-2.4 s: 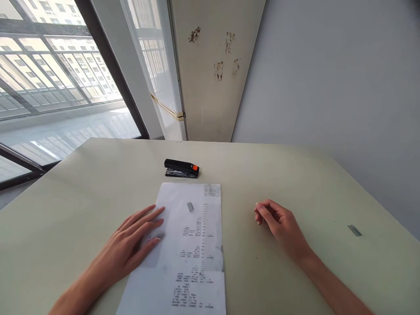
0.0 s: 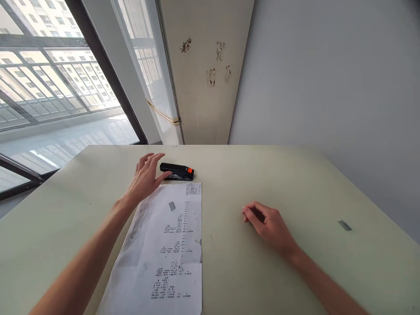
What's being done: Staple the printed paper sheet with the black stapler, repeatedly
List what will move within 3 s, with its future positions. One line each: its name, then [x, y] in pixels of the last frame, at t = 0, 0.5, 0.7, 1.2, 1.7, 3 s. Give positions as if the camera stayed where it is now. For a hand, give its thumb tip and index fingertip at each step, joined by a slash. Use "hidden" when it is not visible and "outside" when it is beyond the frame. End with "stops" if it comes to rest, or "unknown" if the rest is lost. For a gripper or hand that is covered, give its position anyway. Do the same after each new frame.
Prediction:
black stapler: [177, 172] [177, 172] [178, 173] [194, 172] [248, 210] [240, 210]
left hand: [170, 171]/[166, 158] [177, 172]/[171, 168] [178, 174]/[172, 169] [194, 173]/[188, 167] [246, 214]/[240, 208] [227, 217]/[226, 214]
right hand: [244, 208]/[246, 220] [245, 209]/[245, 219] [245, 210]/[245, 219] [246, 209]/[245, 217] [262, 197]/[248, 200] [259, 199]/[248, 200]

